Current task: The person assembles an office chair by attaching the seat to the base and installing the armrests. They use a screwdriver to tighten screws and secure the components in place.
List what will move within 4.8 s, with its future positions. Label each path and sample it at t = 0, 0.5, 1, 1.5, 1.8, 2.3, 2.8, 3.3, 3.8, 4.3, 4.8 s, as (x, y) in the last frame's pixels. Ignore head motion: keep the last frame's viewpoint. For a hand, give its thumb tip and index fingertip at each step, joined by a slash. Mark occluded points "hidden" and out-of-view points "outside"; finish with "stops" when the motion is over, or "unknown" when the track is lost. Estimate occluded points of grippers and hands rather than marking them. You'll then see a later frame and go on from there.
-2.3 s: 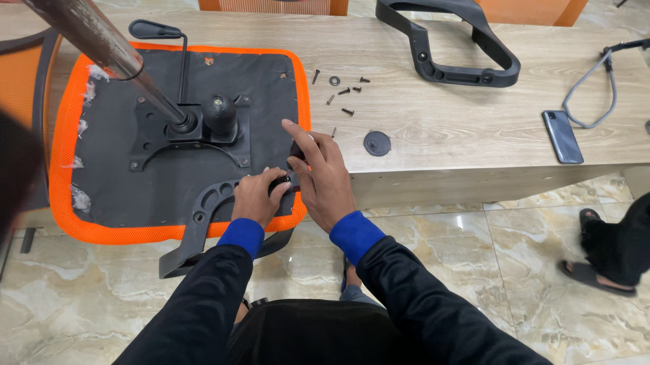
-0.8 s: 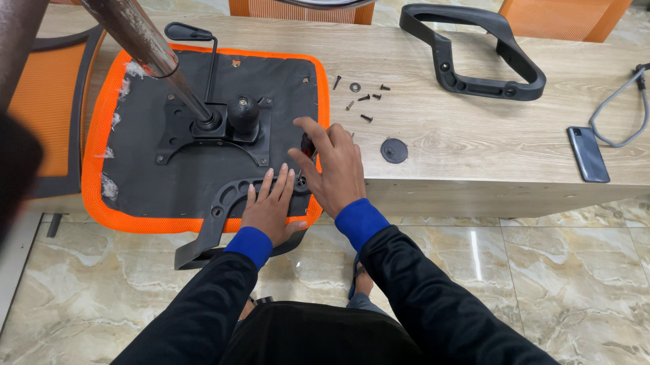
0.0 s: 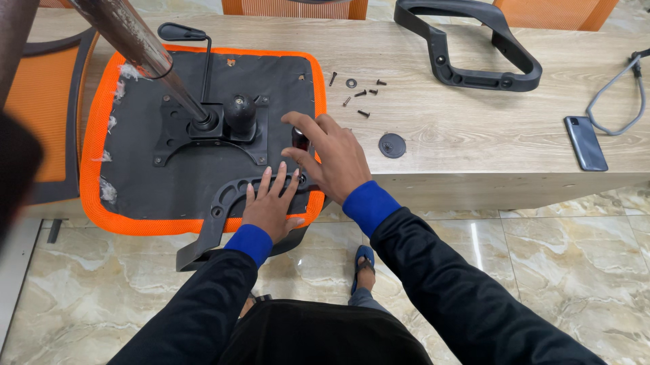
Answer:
red and black screwdriver: (300, 141) (307, 142) (297, 137) (295, 144) (293, 149) (290, 147) (295, 149) (301, 148) (306, 142) (296, 154) (305, 153)
left hand: (303, 225)/(298, 172) (303, 222)/(299, 171) (301, 222)/(298, 175) (300, 224)/(298, 180) (300, 223)/(299, 181) (302, 230)/(301, 184) (299, 236)/(302, 183) (302, 236)/(293, 176) (298, 239)/(296, 178) stops
right hand: (290, 154)/(291, 121) (297, 150)/(298, 120) (291, 145)/(283, 110) (296, 159)/(285, 115) (283, 155)/(275, 124) (283, 153)/(279, 123) (284, 151)/(279, 123) (292, 156)/(287, 122) (298, 149)/(297, 113) (288, 162)/(287, 127) (300, 159)/(297, 128)

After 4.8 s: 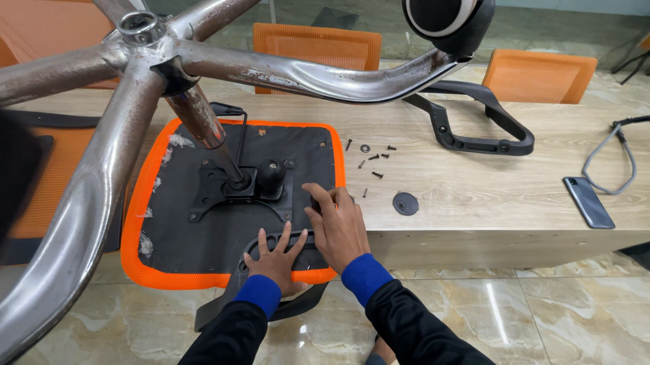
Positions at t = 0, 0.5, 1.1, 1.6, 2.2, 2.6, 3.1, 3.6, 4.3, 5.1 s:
red and black screwdriver: (315, 206) (315, 203) (324, 197) (323, 198) (330, 197) (333, 198) (337, 197) (331, 194) (338, 210) (338, 208)
black plastic loop armrest: (264, 266) (263, 265) (264, 262) (269, 257) (278, 257) stops
left hand: (307, 291)/(306, 233) (306, 288)/(304, 232) (299, 287)/(298, 231) (294, 285)/(298, 228) (288, 276)/(285, 226) (290, 285)/(283, 224) (293, 286)/(283, 227) stops
right hand: (310, 211)/(308, 185) (309, 212)/(303, 182) (318, 205)/(319, 171) (319, 207)/(320, 172) (325, 203)/(325, 171) (327, 201)/(330, 172) (331, 199)/(335, 171) (326, 198)/(330, 165) (330, 207)/(334, 185) (334, 214)/(338, 186)

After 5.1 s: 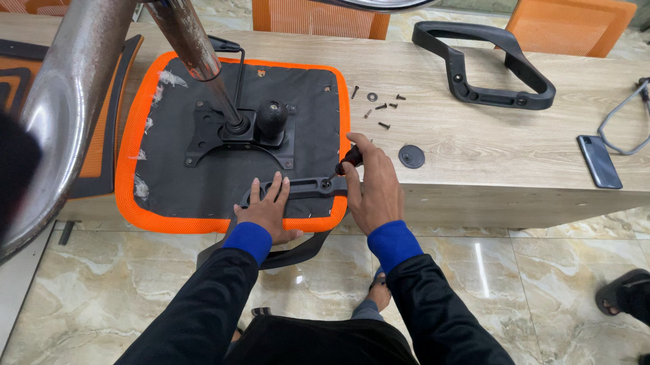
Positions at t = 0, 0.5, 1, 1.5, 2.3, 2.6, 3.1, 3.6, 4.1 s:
red and black screwdriver: (351, 158) (335, 158) (338, 151) (348, 153) (357, 154) (339, 132) (291, 122) (298, 109) (345, 127)
right hand: (347, 164)/(353, 133) (324, 164)/(330, 131) (330, 155)/(338, 127) (345, 161)/(351, 121) (344, 156)/(362, 135) (325, 150)/(324, 163) (285, 146)/(293, 168) (299, 145)/(287, 147) (336, 137)/(334, 138)

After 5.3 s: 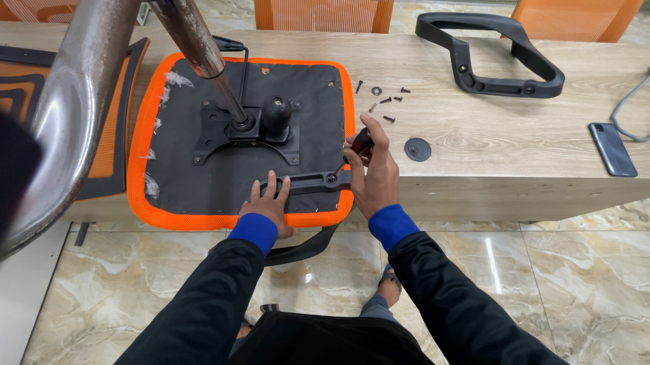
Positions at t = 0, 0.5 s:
right hand: (346, 149)/(365, 116) (336, 154)/(348, 120)

